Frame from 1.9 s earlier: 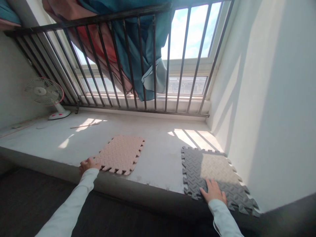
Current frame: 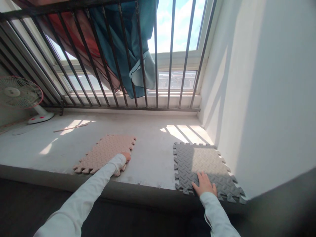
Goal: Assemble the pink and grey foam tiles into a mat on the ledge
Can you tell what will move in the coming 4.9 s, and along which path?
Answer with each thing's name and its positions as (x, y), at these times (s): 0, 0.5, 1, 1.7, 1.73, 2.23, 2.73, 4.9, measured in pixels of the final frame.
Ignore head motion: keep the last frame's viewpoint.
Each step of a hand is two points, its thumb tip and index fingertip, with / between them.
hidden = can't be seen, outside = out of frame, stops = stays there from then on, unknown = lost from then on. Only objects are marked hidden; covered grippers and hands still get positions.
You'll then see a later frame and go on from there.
grey foam tile: (203, 169) (203, 169) (202, 167) (176, 142) (175, 140) (105, 151) (107, 152) hidden
right hand: (195, 182)/(197, 173) (195, 183)/(197, 173) (208, 178)/(210, 172) (236, 199)/(240, 193) (236, 199)/(239, 192) (218, 190)/(221, 186) (214, 189)/(218, 185) (212, 187)/(213, 183)

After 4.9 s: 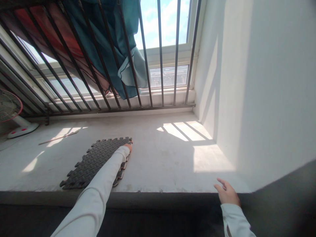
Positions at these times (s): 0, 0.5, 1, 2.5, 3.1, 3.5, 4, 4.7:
grey foam tile: hidden hidden hidden (100, 162) (100, 162) (100, 162) (99, 162) (112, 162)
right hand: (215, 183)/(216, 179) (215, 183)/(216, 179) (215, 183)/(215, 180) (219, 190)/(218, 186) (218, 189)/(217, 185) (218, 188)/(217, 185) (216, 187)/(215, 184) (214, 187)/(212, 184)

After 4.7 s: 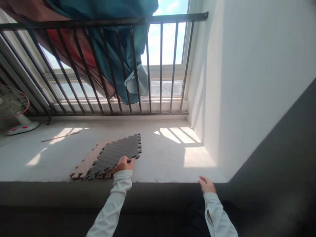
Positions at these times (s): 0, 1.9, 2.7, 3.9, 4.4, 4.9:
grey foam tile: (118, 155) (189, 161) stops
pink foam tile: (89, 160) (89, 160) (105, 158) (150, 161) stops
left hand: (132, 159)/(130, 162) (174, 180)/(178, 175) (118, 174)/(121, 168) (170, 174)/(171, 169) (171, 174)/(172, 170) (170, 177)/(171, 169)
right hand: (199, 178)/(198, 177) (210, 181)/(209, 178) (196, 184)/(198, 176) (199, 187)/(199, 179) (197, 187)/(197, 179) (195, 188)/(195, 177)

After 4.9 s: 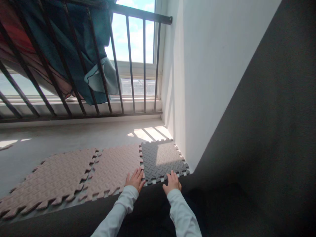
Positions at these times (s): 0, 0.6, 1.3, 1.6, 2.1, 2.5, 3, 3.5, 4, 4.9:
left hand: (142, 180)/(144, 172) (144, 173)/(143, 163) (141, 167)/(138, 160) (139, 156)/(140, 154) (141, 155)/(142, 156) (141, 158)/(143, 153) (142, 151)/(141, 146) (141, 154)/(141, 148) (142, 163)/(142, 157) (90, 192)/(96, 183)

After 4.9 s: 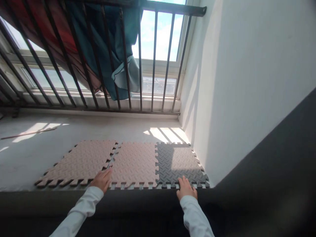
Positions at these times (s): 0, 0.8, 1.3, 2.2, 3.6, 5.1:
pink foam tile: (83, 162) (102, 152) (158, 150) (170, 136) stops
left hand: (109, 181)/(113, 173) (125, 149)/(125, 146) (145, 167)/(143, 155) (162, 146)/(160, 142) (167, 149)/(164, 143) (184, 149)/(182, 144)
right hand: (181, 193)/(178, 180) (179, 191)/(177, 179) (179, 194)/(177, 179) (183, 172)/(190, 167) stops

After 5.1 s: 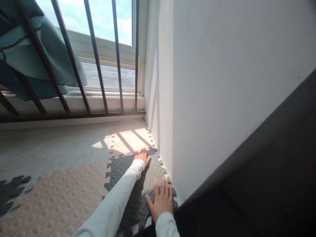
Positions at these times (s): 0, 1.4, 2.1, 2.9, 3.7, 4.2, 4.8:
dark grey foam tile: (10, 192) hidden outside (63, 150) (64, 149) (61, 149) (70, 147)
left hand: (150, 156)/(148, 150) outside outside (102, 160)/(104, 154) (100, 162)/(104, 155) (94, 157)/(97, 151) (102, 161)/(105, 156)
right hand: (146, 194)/(155, 180) (148, 193)/(152, 181) (117, 201)/(128, 183) (115, 199)/(128, 179) unknown

